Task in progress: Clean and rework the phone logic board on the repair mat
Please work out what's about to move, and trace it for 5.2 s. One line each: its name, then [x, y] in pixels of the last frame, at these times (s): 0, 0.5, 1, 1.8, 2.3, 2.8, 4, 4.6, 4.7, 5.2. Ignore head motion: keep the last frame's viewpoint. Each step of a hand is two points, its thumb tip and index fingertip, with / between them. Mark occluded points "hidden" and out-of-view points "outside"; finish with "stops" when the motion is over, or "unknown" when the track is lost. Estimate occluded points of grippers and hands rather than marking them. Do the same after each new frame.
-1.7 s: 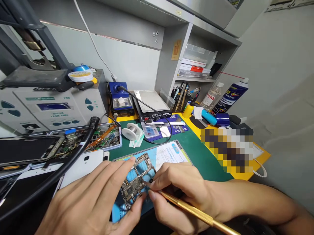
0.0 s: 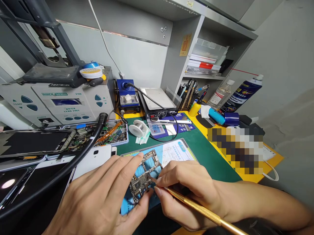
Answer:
gold-handled precision knife: [199, 208] [200, 208] [197, 198] [191, 203] [194, 202] [189, 202] [190, 200] [194, 197] [192, 194] [194, 199]
left hand: [137, 179]/[143, 159] [138, 180]/[143, 159] [141, 183]/[144, 162] [139, 184]/[142, 170] [140, 184]/[142, 170] [139, 185]/[142, 170] [140, 185]/[142, 169] [140, 184]/[143, 167] [140, 184]/[143, 167] [139, 185]/[141, 171]
right hand: [161, 195]/[158, 196] [160, 194]/[159, 196] [158, 191]/[161, 189] [158, 194]/[157, 197] [157, 193]/[158, 196] [157, 195]/[156, 197] [156, 195]/[159, 194] [156, 194]/[159, 192] [156, 192]/[158, 191] [156, 195]/[160, 194]

